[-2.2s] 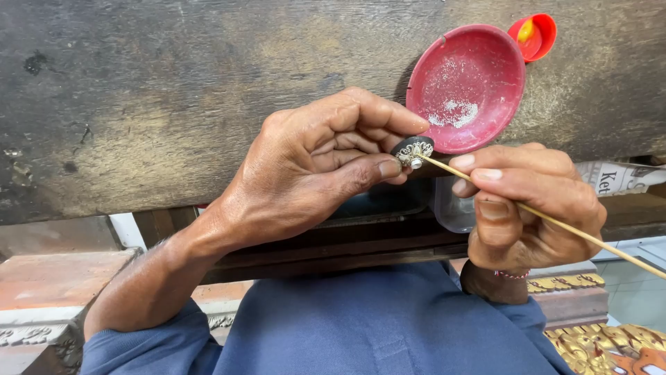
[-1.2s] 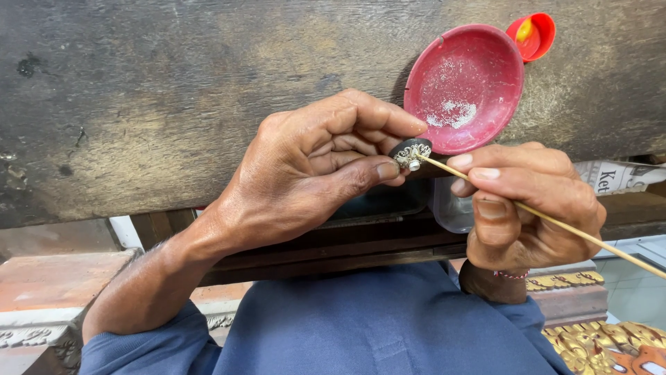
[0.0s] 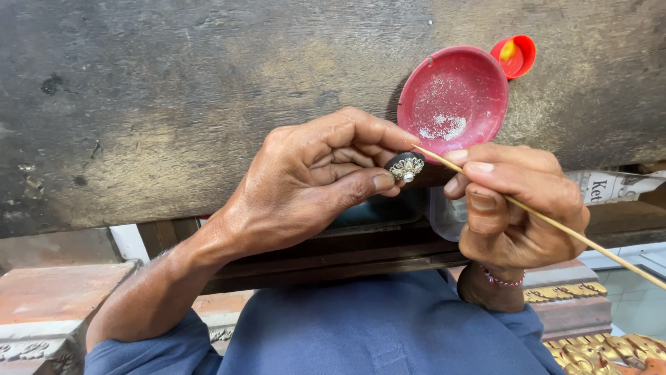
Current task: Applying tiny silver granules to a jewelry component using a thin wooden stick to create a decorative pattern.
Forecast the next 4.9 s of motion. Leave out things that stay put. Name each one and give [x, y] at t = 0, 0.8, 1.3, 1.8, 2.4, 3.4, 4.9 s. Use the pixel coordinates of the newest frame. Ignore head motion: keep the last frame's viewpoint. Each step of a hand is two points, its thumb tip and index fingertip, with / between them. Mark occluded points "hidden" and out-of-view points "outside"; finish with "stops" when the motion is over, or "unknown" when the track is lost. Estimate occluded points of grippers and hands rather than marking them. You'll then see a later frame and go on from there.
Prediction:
thin wooden stick: [541, 216] [544, 221] [545, 223] [543, 220] [531, 213] stops

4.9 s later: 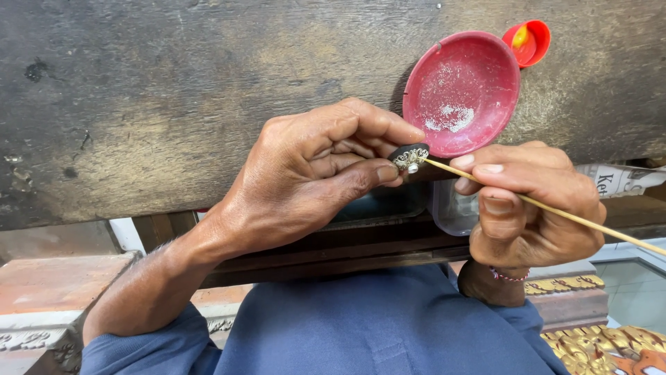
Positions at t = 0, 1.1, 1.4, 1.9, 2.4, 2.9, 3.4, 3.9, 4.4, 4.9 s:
thin wooden stick: [545, 207] [538, 211] [532, 208] [528, 213] [528, 212] [539, 214] stops
left hand: [399, 173]/[417, 141] [387, 167]/[421, 118] [395, 170]/[410, 128] [396, 172]/[407, 133] [397, 174]/[411, 137] stops
right hand: [499, 189]/[488, 172] [497, 192]/[490, 175] [493, 192]/[492, 176] [487, 192]/[481, 176] [483, 189]/[478, 177] [496, 195]/[494, 178] stops

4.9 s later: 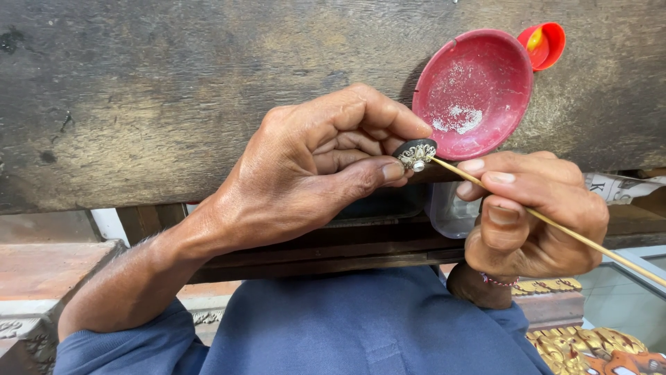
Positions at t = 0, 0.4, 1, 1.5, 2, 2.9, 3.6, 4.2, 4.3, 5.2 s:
silver filigree piece on dark base: [415, 154] [418, 159] [418, 167] [418, 169] [417, 160] stops
thin wooden stick: [548, 221] [557, 222] [555, 226] [553, 226] [554, 204] [546, 204] [551, 207] stops
left hand: [407, 172]/[426, 136] [407, 176]/[429, 141] [407, 182]/[428, 151] [406, 183]/[428, 152] [404, 176]/[429, 144] stops
right hand: [503, 199]/[505, 183] [512, 199]/[513, 182] [500, 194]/[498, 177] [497, 193]/[488, 174] [524, 191]/[513, 175] [509, 189]/[495, 175] [511, 192]/[496, 174] stops

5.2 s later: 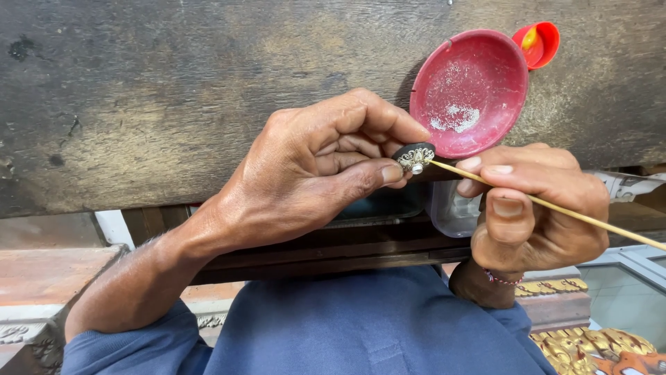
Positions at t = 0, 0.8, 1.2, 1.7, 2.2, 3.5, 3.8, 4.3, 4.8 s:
silver filigree piece on dark base: [414, 157] [413, 157] [414, 157] [414, 157] [414, 159] [417, 175] [417, 175] [417, 155] [417, 154]
left hand: [406, 173]/[424, 138] [406, 173]/[426, 138] [407, 175]/[424, 140] [408, 174]/[426, 138] [406, 176]/[426, 141] [407, 191]/[429, 156] [407, 191]/[429, 154] [408, 173]/[426, 137] [407, 172]/[427, 136]

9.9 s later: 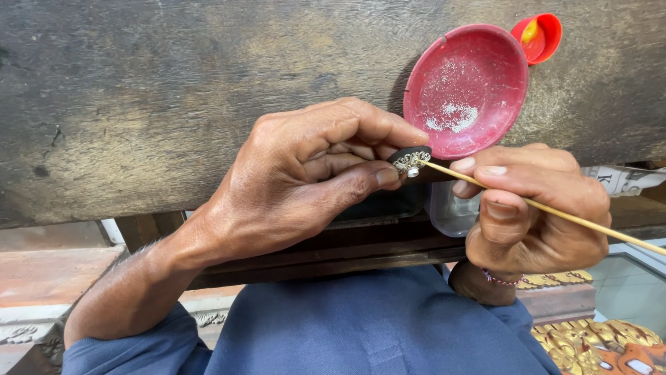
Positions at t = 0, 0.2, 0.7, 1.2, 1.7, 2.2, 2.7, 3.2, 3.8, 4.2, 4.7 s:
silver filigree piece on dark base: [410, 159] [410, 160] [412, 172] [414, 187] [415, 183] [415, 182] [416, 174] [418, 172] [419, 164] [419, 162] [419, 157]
thin wooden stick: [544, 207] [544, 207] [551, 209] [555, 207] [557, 210] [558, 212] [586, 222] [597, 222] [565, 208] [518, 177] [632, 163]
left hand: [395, 177]/[419, 140] [397, 177]/[421, 140] [400, 190]/[425, 152] [402, 202]/[431, 163] [401, 201]/[428, 160] [403, 199]/[427, 160] [400, 189]/[428, 152] [397, 188]/[428, 149] [402, 177]/[429, 143] [399, 173]/[427, 139] [396, 165]/[426, 134]
right hand: [502, 193]/[494, 176] [502, 192]/[485, 175] [517, 195]/[505, 176] [513, 197]/[498, 173] [511, 194]/[498, 173] [513, 190]/[502, 175] [533, 193]/[517, 181] [549, 193]/[542, 183] [558, 136]/[533, 115] [515, 109]/[484, 92] [629, 190]/[621, 94]

